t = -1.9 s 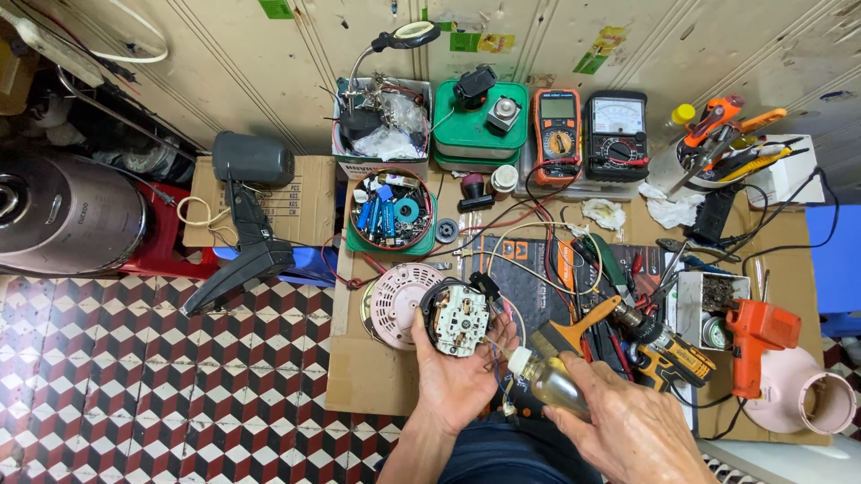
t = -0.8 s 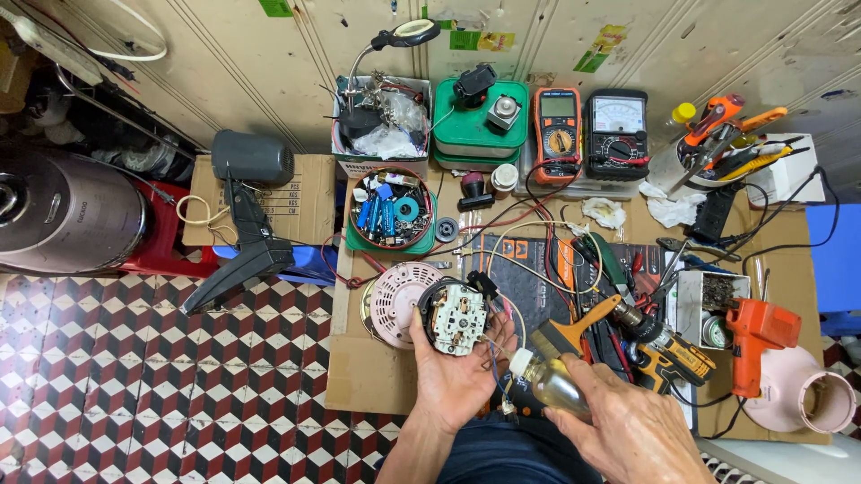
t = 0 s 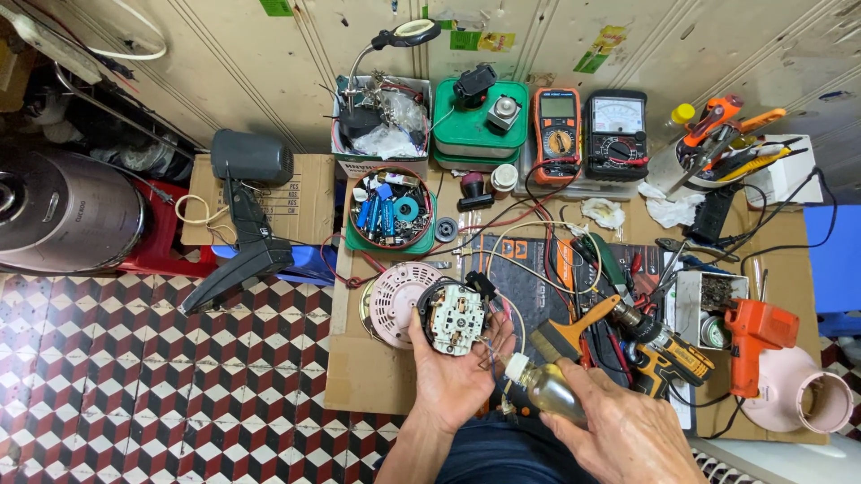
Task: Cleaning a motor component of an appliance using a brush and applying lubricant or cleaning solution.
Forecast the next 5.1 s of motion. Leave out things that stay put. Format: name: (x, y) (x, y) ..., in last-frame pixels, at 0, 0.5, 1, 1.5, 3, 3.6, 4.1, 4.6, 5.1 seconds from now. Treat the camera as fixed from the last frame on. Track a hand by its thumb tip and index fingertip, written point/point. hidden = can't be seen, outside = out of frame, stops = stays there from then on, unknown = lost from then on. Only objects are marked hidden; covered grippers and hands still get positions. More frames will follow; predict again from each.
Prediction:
black and white fan motor: (452, 317) (448, 320) (451, 328) (456, 329) (519, 287) (546, 286) (551, 290) (593, 296) (616, 304)
clear oil bottle with white cap: (546, 389) (576, 368) (677, 252) (626, 240) (553, 244) stops
left hand: (409, 310)/(489, 310) (407, 312)/(487, 313) (456, 335)/(450, 314) (421, 324)/(484, 321) (473, 291)/(551, 279) (510, 305)/(572, 282) (517, 314)/(573, 284) (574, 367)/(580, 303) (559, 304)/(569, 300)
right hand: (552, 422)/(563, 357) (562, 395)/(593, 339) (666, 249)/(691, 246) (614, 248)/(634, 225) (545, 339)/(611, 278) (549, 311)/(578, 273) (571, 309)/(575, 279) (635, 306)/(619, 286) (669, 307)/(639, 290)

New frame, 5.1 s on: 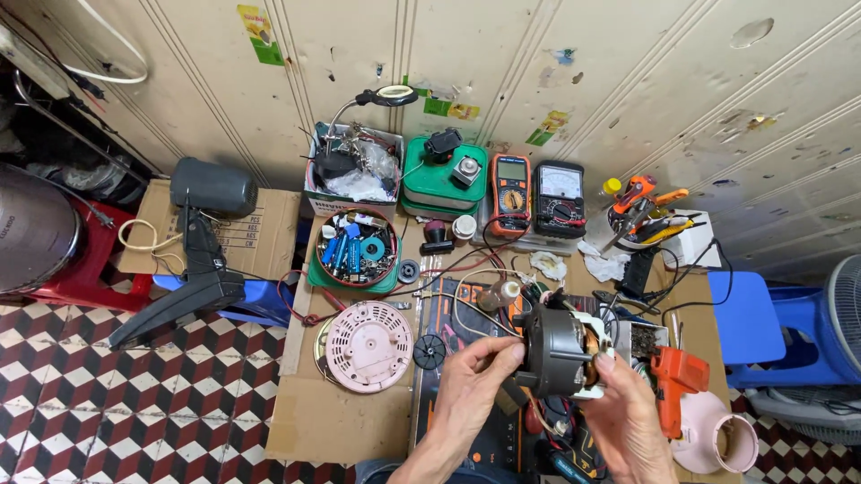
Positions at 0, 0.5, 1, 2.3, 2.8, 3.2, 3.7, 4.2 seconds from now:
black and white fan motor: (561, 352) (514, 364) (500, 373) (474, 375) (481, 379) (484, 380) (505, 384) (521, 399)
left hand: (514, 351)/(521, 347) (473, 367)/(480, 360) (471, 369)/(480, 356) (442, 374)/(461, 366) (448, 383)/(465, 371) (450, 380)/(462, 370) (464, 386)/(470, 372) (481, 387)/(487, 395)
right hand: (604, 356)/(580, 341) (533, 379)/(552, 343) (506, 402)/(545, 345) (488, 407)/(526, 347) (492, 409)/(532, 351) (496, 408)/(532, 354) (527, 406)/(538, 362) (561, 418)/(541, 377)

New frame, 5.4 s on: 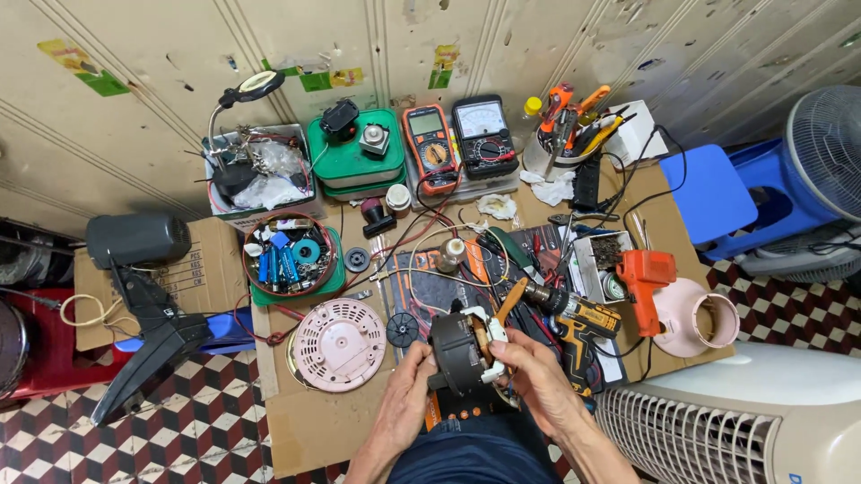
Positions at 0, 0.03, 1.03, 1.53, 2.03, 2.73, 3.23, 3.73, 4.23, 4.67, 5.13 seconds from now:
black and white fan motor: (467, 351) (467, 351) (453, 357) (442, 371) (447, 386) (451, 390) (440, 398) (443, 392) (435, 407) (436, 412) (436, 377)
left hand: (430, 357)/(434, 364) (430, 357)/(434, 364) (425, 364)/(447, 369) (415, 379)/(422, 361) (413, 378)/(423, 361) (413, 369)/(424, 372) (413, 370)/(430, 363) (409, 375)/(424, 367) (395, 375)/(413, 371) (404, 377)/(419, 367) (409, 373)/(426, 360)
right hand: (500, 344)/(485, 336) (499, 344)/(485, 336) (461, 377)/(478, 322) (458, 414)/(472, 338) (464, 430)/(477, 355) (470, 433)/(480, 362) (465, 440)/(469, 376) (463, 435)/(469, 365) (461, 451)/(466, 386) (462, 456)/(463, 373) (462, 421)/(464, 329)

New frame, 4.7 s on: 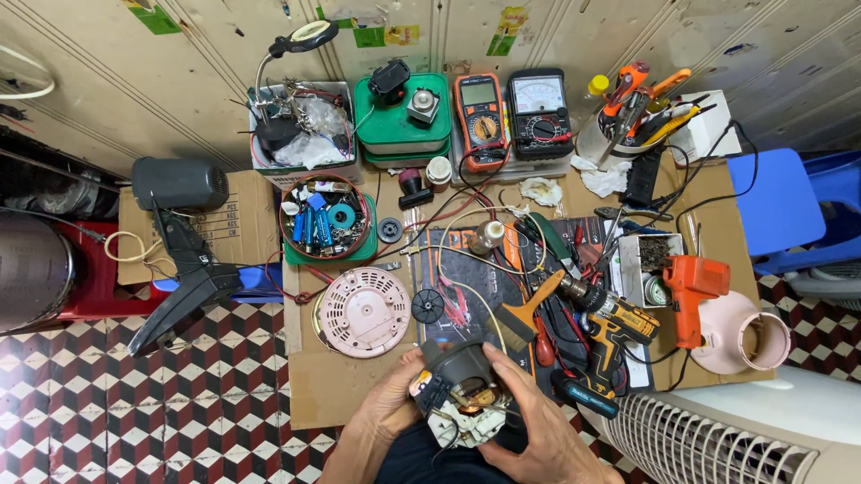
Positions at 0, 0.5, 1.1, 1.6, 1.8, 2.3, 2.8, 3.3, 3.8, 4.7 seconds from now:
black and white fan motor: (459, 395) (463, 361) (488, 345) (504, 355) (508, 350) (505, 356) (522, 362) (538, 368) (546, 371) (514, 350)
left hand: (428, 355)/(444, 345) (434, 351)/(451, 340) (443, 322)/(451, 305) (459, 334)/(464, 331) (462, 339)/(469, 328) (462, 354)/(466, 347) (482, 368)/(482, 365) (497, 364)/(502, 381) (506, 373)/(508, 382) (480, 341)/(484, 335)
right hand: (482, 444)/(494, 363) (489, 412)/(501, 319) (494, 406)/(521, 329) (506, 401)/(520, 326) (515, 393)/(525, 324) (519, 401)/(533, 320) (538, 401)/(542, 319) (561, 410)/(555, 326) (576, 409)/(563, 327) (536, 360)/(526, 326)

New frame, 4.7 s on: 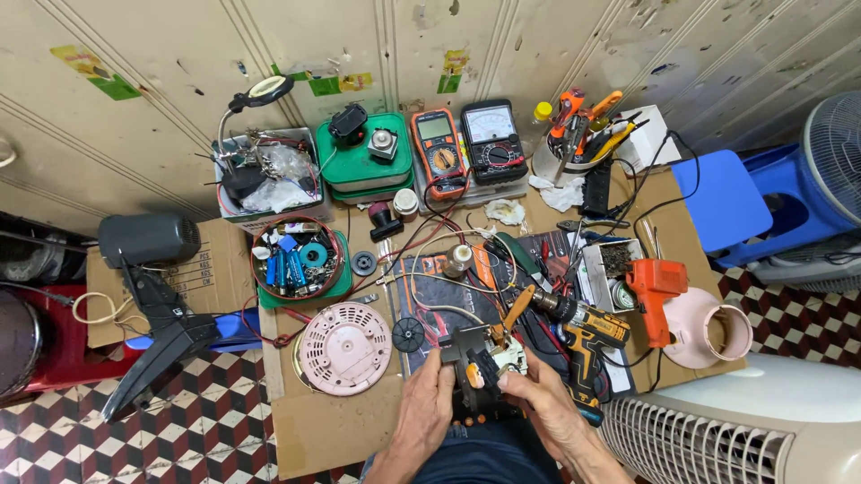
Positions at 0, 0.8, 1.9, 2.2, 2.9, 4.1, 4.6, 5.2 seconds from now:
black and white fan motor: (483, 371) (426, 328) (417, 334) (416, 333) (413, 336) (419, 335) (417, 338) (451, 323)
left hand: (449, 366)/(453, 359) (399, 345)/(422, 325) (401, 349)/(420, 332) (401, 353)/(418, 334) (403, 354)/(421, 336) (405, 354)/(423, 335) (404, 352)/(421, 336) (409, 333)/(420, 323)
right hand: (503, 378)/(494, 346) (414, 363)/(464, 280) (410, 374)/(456, 286) (408, 373)/(453, 285) (405, 376)/(448, 289) (407, 374)/(451, 286) (407, 378)/(450, 291) (459, 341)/(481, 291)

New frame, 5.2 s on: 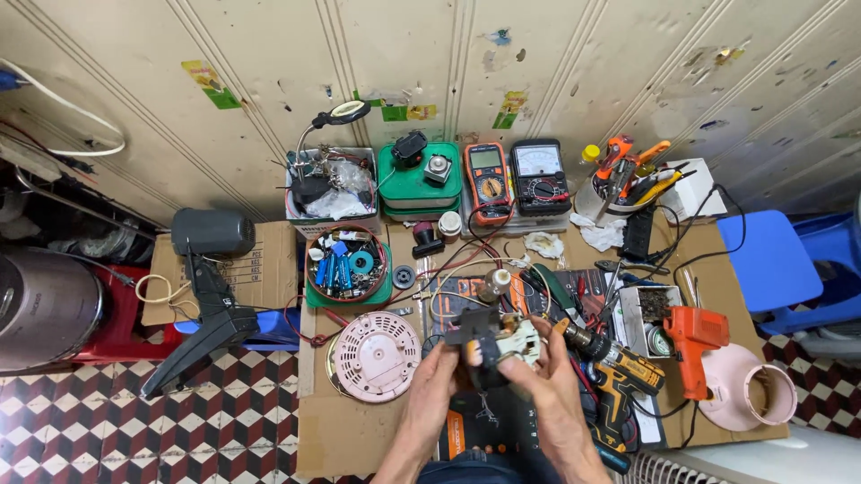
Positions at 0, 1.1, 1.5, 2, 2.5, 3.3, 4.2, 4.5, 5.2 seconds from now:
black and white fan motor: (494, 348) (516, 345) (514, 346) (537, 358) (532, 367) (466, 342) (475, 334) (478, 331) (496, 357)
small white tissue scrap: (521, 261) (521, 261) (521, 261) (521, 261) (521, 261) (521, 261) (527, 261) (543, 292) (501, 351)
left hand: (451, 353)/(460, 345) (496, 354)/(494, 341) (494, 353)/(493, 339) (528, 417)/(470, 308) (545, 437)/(501, 312) (497, 372)/(437, 304) unknown
right hand: (505, 366)/(526, 321) (566, 350)/(530, 334) (563, 346)/(527, 331) (584, 361)/(538, 340) (574, 361)/(530, 349) (553, 352)/(512, 382) (541, 256)/(544, 258) (558, 287)/(558, 278) (520, 359)/(506, 339)

